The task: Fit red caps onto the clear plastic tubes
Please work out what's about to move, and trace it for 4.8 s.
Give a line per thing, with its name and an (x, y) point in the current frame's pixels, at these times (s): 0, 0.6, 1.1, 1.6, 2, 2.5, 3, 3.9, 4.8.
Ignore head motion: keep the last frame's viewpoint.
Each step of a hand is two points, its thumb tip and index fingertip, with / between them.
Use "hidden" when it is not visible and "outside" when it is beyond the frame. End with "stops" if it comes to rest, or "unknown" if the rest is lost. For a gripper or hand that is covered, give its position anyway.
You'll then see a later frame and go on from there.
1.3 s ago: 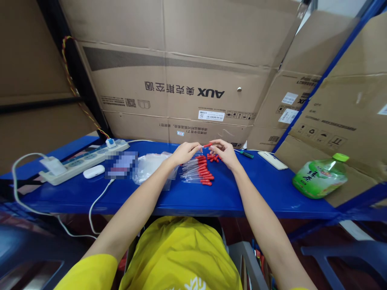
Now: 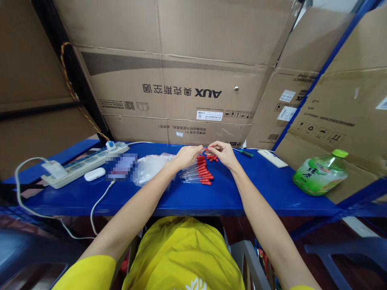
red rubber cap: (207, 149) (206, 149) (206, 149) (207, 147) (207, 149) (207, 149) (207, 150) (201, 161) hidden
clear plastic tube: (202, 151) (202, 150) (201, 150) (201, 149) (202, 150) (202, 150) (202, 152) (191, 164) hidden
left hand: (201, 152)/(201, 155) (202, 151)/(200, 155) (202, 151)/(200, 155) (203, 150)/(200, 155) (201, 152)/(198, 156) (202, 153)/(199, 157) (202, 154)/(199, 158) (189, 150)/(191, 150) (189, 157)/(190, 158)
right hand: (208, 149)/(209, 149) (208, 148)/(208, 149) (207, 147)/(208, 149) (208, 147)/(208, 147) (207, 153)/(207, 148) (206, 153)/(205, 151) (204, 155)/(204, 153) (199, 157)/(200, 158) (219, 150)/(217, 151)

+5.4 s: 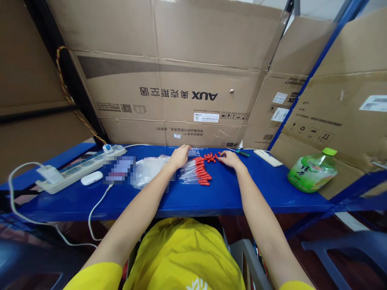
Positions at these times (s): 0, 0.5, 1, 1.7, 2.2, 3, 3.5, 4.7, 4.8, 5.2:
red rubber cap: (220, 155) (220, 155) (207, 148) (205, 146) (204, 147) (206, 148) stops
left hand: (186, 152)/(191, 150) (192, 150)/(192, 153) (197, 149)/(197, 153) (200, 148)/(199, 153) (200, 148)/(199, 154) (201, 151)/(199, 155) (199, 153)/(199, 156) (200, 153)/(199, 154) (199, 152)/(198, 153) (199, 153)/(197, 156)
right hand: (218, 159)/(220, 157) (218, 160)/(220, 159) (206, 147)/(208, 145) (203, 149)/(204, 146) (202, 149)/(204, 147) (202, 150)/(204, 148) stops

